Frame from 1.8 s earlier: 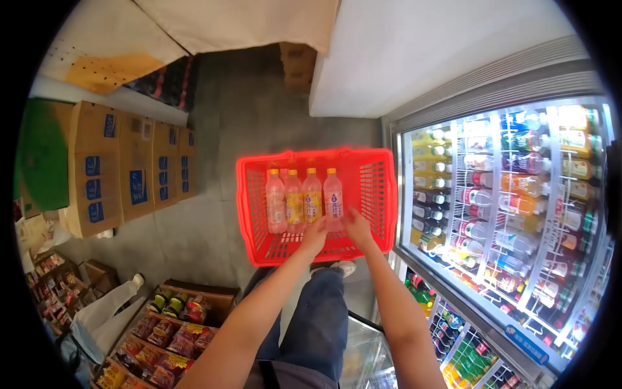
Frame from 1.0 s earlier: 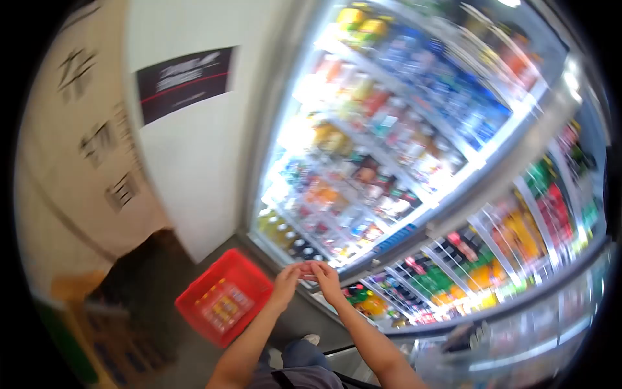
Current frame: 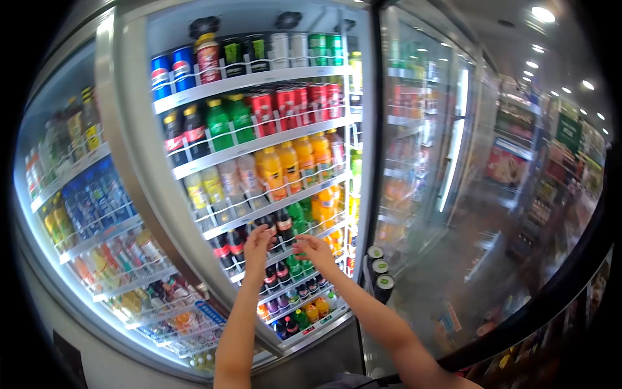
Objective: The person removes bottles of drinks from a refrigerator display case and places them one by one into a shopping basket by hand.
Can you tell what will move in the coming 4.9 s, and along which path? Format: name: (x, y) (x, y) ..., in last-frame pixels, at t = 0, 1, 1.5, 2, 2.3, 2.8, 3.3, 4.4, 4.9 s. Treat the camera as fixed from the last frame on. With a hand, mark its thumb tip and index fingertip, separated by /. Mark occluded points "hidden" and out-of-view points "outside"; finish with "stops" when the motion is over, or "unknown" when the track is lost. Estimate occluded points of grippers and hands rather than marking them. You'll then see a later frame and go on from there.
Minute Maid orange juice bottle with black label: (272, 174) (272, 172) (273, 172) (273, 186) (261, 218) (255, 259) (237, 335) outside outside
left hand: (266, 233)/(267, 227) (275, 168)/(266, 162) (279, 175)/(268, 162) (272, 184)/(262, 170) (260, 211)/(256, 202) (255, 258)/(240, 244) (232, 342)/(219, 328) outside outside
right hand: (300, 243)/(296, 238) (302, 225)/(300, 220) (298, 213)/(298, 206) (284, 210)/(294, 194) (264, 238)/(268, 216) (262, 281)/(260, 257) (253, 350)/(241, 332) outside outside

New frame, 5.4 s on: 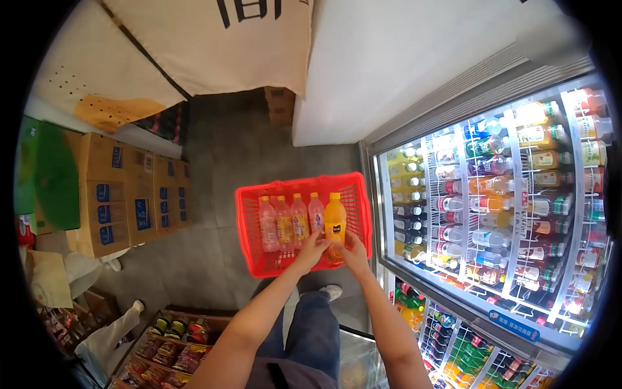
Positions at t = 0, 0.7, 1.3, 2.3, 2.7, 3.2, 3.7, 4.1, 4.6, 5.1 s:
Minute Maid orange juice bottle with black label: (334, 228) (333, 216) (332, 215) (333, 221) stops
left hand: (330, 240)/(327, 228) (331, 226)/(328, 216) (333, 234)/(326, 220) (373, 247)/(375, 231) (497, 340)/(501, 326) outside unknown
right hand: (336, 244)/(343, 231) (336, 229)/(338, 221) (336, 226)/(339, 221) (404, 264)/(406, 249) (499, 351)/(502, 335) unknown

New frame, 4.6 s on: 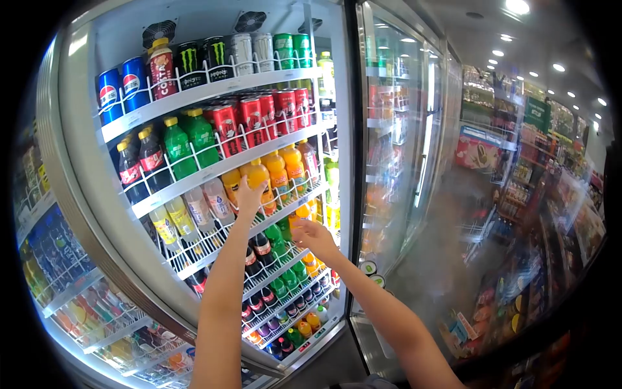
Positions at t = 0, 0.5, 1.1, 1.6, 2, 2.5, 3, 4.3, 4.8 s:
Minute Maid orange juice bottle with black label: (260, 186) (265, 184) (280, 206) (278, 240) (251, 302) (197, 376) outside outside outside
left hand: (265, 182)/(243, 174) (272, 182)/(260, 169) (280, 203)/(268, 185) (277, 240)/(263, 224) (243, 320)/(231, 301) outside/(181, 385) outside outside outside
right hand: (295, 230)/(293, 224) (308, 234)/(306, 229) (293, 228)/(302, 208) (290, 269)/(288, 251) (270, 333)/(261, 313) outside/(208, 383) outside outside outside

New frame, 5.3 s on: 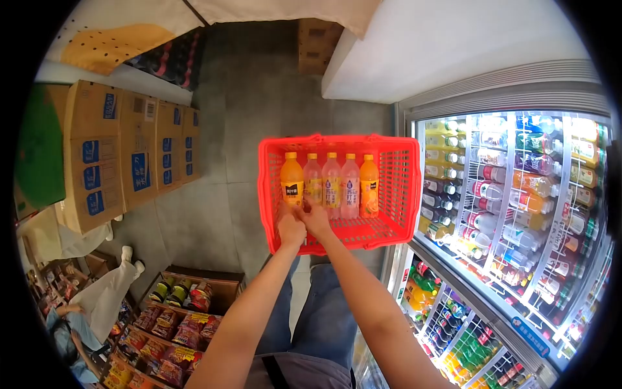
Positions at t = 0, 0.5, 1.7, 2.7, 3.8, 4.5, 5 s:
left hand: (297, 213)/(289, 200) (304, 230)/(296, 212) unknown
right hand: (294, 208)/(301, 197) (320, 226)/(329, 213) unknown

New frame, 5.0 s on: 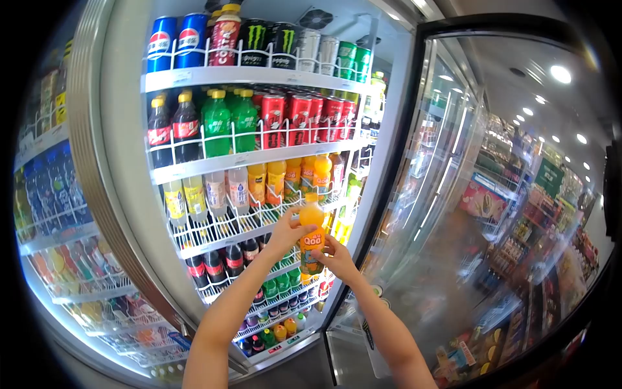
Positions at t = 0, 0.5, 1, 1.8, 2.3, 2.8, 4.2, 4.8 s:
Qoo orange juice bottle: (311, 234) (295, 271) (266, 318) outside outside outside outside outside
left hand: (314, 227)/(307, 211) (295, 265)/(284, 250) (265, 342)/(254, 325) outside unknown
right hand: (312, 253)/(318, 236) (300, 294)/(297, 275) (281, 348)/(270, 328) outside unknown

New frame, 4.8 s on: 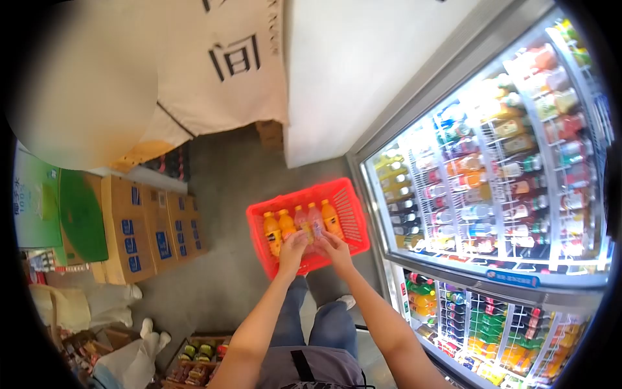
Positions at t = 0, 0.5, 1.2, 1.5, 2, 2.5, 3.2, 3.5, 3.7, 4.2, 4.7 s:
left hand: (304, 240)/(303, 232) (474, 260)/(475, 246) (543, 360)/(543, 356) (539, 378)/(540, 375) unknown
right hand: (323, 240)/(321, 232) (474, 274)/(470, 261) (546, 370)/(548, 362) unknown

